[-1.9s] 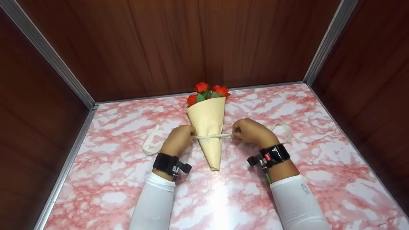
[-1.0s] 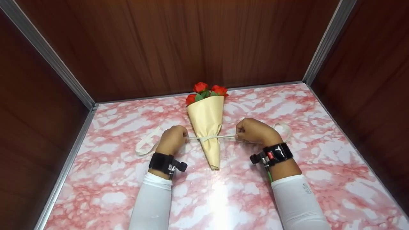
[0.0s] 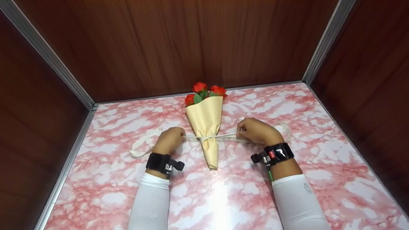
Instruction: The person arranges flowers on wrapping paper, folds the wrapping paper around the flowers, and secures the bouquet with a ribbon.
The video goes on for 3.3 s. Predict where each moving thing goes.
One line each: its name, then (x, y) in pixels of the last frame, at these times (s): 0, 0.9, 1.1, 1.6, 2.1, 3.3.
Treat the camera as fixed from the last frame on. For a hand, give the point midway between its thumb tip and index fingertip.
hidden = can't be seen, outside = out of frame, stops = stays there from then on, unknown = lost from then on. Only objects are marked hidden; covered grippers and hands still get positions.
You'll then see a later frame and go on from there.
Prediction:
cream ribbon: (208, 137) (207, 137) (208, 136) (209, 136) (208, 136) (202, 128)
left hand: (188, 138) (187, 132) (189, 128) (184, 126) (186, 120) (191, 119)
right hand: (242, 134) (248, 127) (250, 122) (255, 109) (257, 104) (192, 99)

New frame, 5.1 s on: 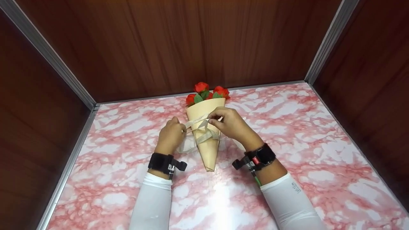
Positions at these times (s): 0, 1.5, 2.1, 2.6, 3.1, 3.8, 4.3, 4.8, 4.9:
cream ribbon: (204, 131) (204, 132) (209, 135) (207, 138) stops
left hand: (189, 130) (192, 127) (212, 146) (205, 124) (208, 127) stops
right hand: (211, 119) (217, 116) (217, 116) (213, 119) (211, 121) (221, 137) (228, 150) (217, 137) (216, 135)

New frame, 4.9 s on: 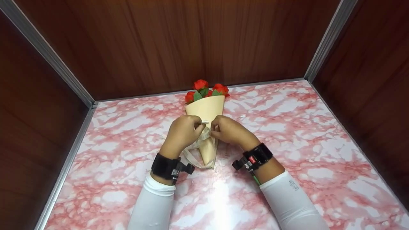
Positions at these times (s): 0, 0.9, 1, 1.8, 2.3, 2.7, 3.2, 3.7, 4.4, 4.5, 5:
left hand: (205, 125) (203, 126) (203, 126) (204, 126) (204, 126) (202, 127) (203, 128) (196, 129) (188, 131) stops
right hand: (215, 133) (217, 125) (217, 125) (214, 122) (214, 119) (218, 117) (218, 114) (228, 110) (244, 117) (245, 118) (250, 121)

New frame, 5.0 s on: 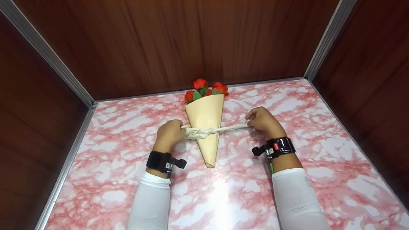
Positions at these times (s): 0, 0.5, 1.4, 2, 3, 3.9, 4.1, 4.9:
left hand: (187, 129) (184, 132) (183, 133) (184, 130) (188, 141) (209, 142) (195, 131) (193, 130)
right hand: (250, 121) (253, 122) (254, 123) (253, 121) (235, 116) (214, 137) (218, 138) (231, 145)

